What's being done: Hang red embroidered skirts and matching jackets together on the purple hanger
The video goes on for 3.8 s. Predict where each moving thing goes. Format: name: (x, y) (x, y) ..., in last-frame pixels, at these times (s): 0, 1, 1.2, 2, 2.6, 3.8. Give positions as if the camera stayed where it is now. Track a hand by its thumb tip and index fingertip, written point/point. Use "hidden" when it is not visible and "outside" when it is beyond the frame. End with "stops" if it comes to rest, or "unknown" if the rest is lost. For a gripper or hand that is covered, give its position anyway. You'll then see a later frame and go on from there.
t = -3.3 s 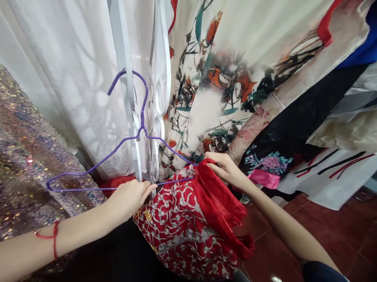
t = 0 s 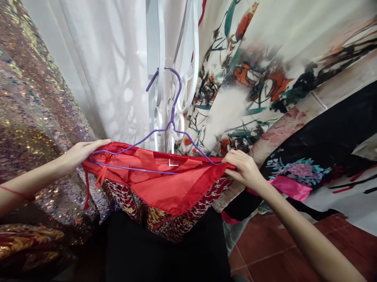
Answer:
red embroidered skirt with drawstring: (165, 192) (165, 192) (168, 190) (163, 189) (162, 189) (167, 183)
right hand: (220, 165)/(224, 168) (237, 149)/(227, 150) (235, 148)/(227, 155) (176, 167)/(170, 172) (144, 145)/(135, 150) (128, 193)/(130, 196)

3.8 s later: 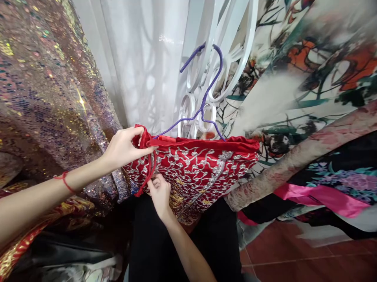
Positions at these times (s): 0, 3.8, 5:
left hand: (153, 147)/(138, 146) (125, 135)/(126, 134) (110, 140)/(111, 156)
right hand: (149, 178)/(150, 181) (253, 157)/(250, 152) (250, 131)/(245, 136)

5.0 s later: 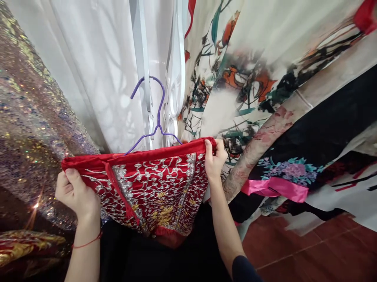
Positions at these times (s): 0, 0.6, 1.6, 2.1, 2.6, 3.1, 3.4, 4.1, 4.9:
red embroidered skirt with drawstring: (154, 188) (155, 187) (161, 184) (161, 185) (163, 186) (163, 183) (165, 181) stops
left hand: (71, 166)/(77, 181) (116, 166)/(77, 155) (129, 208)/(134, 201) (110, 194)/(114, 187) (111, 191)/(96, 188) (113, 192)/(107, 189) (120, 200)/(100, 196) (73, 216)/(75, 226) (125, 190)/(126, 196)
right hand: (208, 140)/(207, 144) (206, 139)/(209, 138) (119, 194)/(120, 198) (122, 189)/(120, 189) (118, 194)/(121, 192) (112, 201)/(110, 195) (119, 203)/(120, 202) (131, 184)/(129, 185) (129, 188)/(127, 186)

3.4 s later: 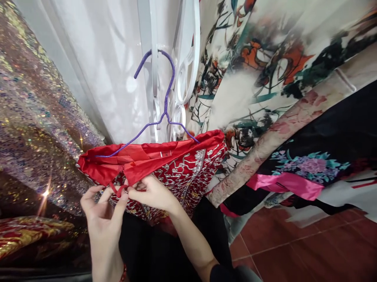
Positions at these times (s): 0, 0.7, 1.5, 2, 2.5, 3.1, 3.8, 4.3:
red embroidered skirt with drawstring: (171, 174) (173, 176) (173, 174) (156, 183) (169, 175) (169, 178) (168, 182) (168, 184)
left hand: (125, 193)/(104, 187) (78, 208)/(80, 217) (129, 182)/(131, 188) (99, 173)/(108, 172) (124, 167)/(124, 165) (127, 181)/(127, 177) (124, 188)/(120, 186) (102, 176)/(94, 177)
right hand: (124, 195)/(125, 194) (136, 177)/(133, 178) (134, 181)/(132, 178) (148, 153)/(143, 162) (129, 163)/(122, 168) (123, 181)/(119, 187) (120, 180)/(113, 177) (132, 164)/(131, 166)

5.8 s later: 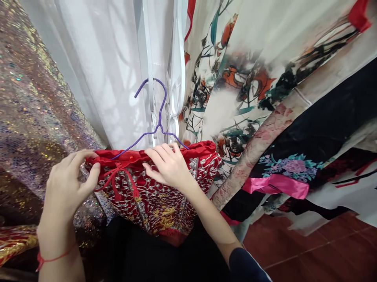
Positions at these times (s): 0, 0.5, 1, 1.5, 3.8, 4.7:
red embroidered skirt with drawstring: (160, 192) (160, 191) (161, 187) (164, 185) (168, 251) (168, 251)
red and gold embroidered jacket: (16, 241) (16, 241) (16, 241) (16, 241) (94, 280) (119, 197)
left hand: (100, 166)/(98, 160) (98, 170)/(94, 167) (94, 160)/(86, 160) (129, 164)/(115, 161) (85, 217)/(29, 162) (65, 155)/(58, 147)
right hand: (147, 162)/(146, 156) (190, 155)/(200, 155) (197, 148)/(204, 150) (197, 146)/(197, 146) (114, 184)/(109, 174) (151, 214)/(154, 188)

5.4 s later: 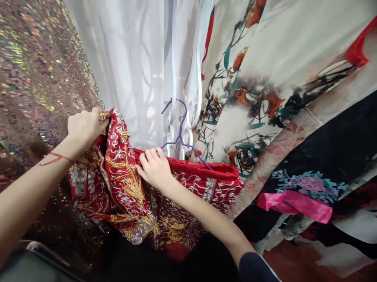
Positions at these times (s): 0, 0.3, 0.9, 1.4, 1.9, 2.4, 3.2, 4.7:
red embroidered skirt with drawstring: (186, 200) (175, 195) (176, 200) stops
red and gold embroidered jacket: (115, 184) (100, 188) (100, 188) (105, 186) (100, 202) (105, 210) hidden (114, 209)
left hand: (112, 116)/(92, 119) (104, 128)/(92, 131) (121, 124)/(116, 136) (122, 145)/(124, 123) (134, 149)/(116, 151) (144, 158)/(141, 143) unknown
right hand: (135, 165)/(140, 158) (128, 180)/(139, 181) (110, 166)/(121, 136) (151, 129)/(148, 131) (153, 150)/(147, 152) (151, 154)/(147, 146) (195, 142)/(188, 143) (193, 154)/(195, 161)

